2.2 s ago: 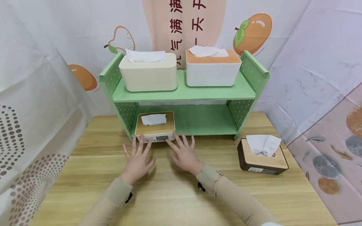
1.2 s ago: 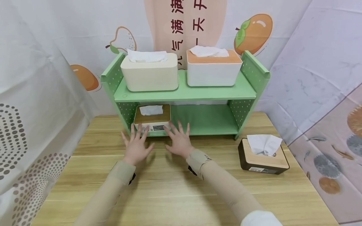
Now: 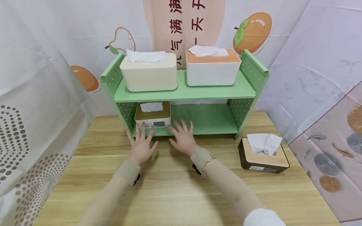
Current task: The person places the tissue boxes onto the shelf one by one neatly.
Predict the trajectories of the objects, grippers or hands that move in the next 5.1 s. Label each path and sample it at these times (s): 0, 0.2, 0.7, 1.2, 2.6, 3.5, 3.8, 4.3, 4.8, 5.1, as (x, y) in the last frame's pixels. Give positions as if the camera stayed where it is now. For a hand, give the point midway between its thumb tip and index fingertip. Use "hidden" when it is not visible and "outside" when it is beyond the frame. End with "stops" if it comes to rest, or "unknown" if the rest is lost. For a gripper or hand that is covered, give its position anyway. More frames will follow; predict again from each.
black tissue box with wooden lid: (264, 155) (264, 155) (264, 155) (264, 155) (261, 155) (256, 155) (251, 154) (245, 155) (241, 157) (240, 157)
right hand: (166, 133) (170, 135) (189, 140) (219, 141) (274, 150) (266, 152) (262, 152) (256, 154) (252, 155) (251, 160)

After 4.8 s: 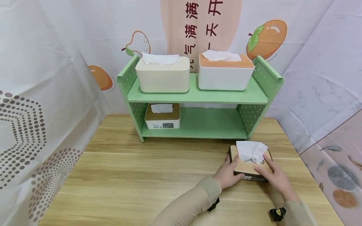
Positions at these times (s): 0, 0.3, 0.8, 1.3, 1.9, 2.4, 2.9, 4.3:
black tissue box with wooden lid: (251, 163) (249, 163) (247, 163) (242, 162) (232, 160) (227, 155) (221, 145) (214, 133)
left hand: (242, 165) (241, 166) (238, 168) (233, 167) (222, 165) (216, 160) (209, 149) (203, 136)
right hand: (262, 162) (261, 167) (259, 170) (253, 169) (241, 166) (237, 160) (230, 150) (223, 137)

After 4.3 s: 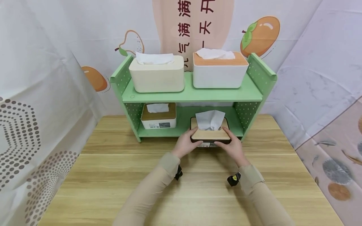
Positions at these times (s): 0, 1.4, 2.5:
black tissue box with wooden lid: (210, 131) (209, 127) (209, 121)
left hand: (199, 134) (201, 142) (204, 146)
right hand: (219, 135) (219, 138) (212, 147)

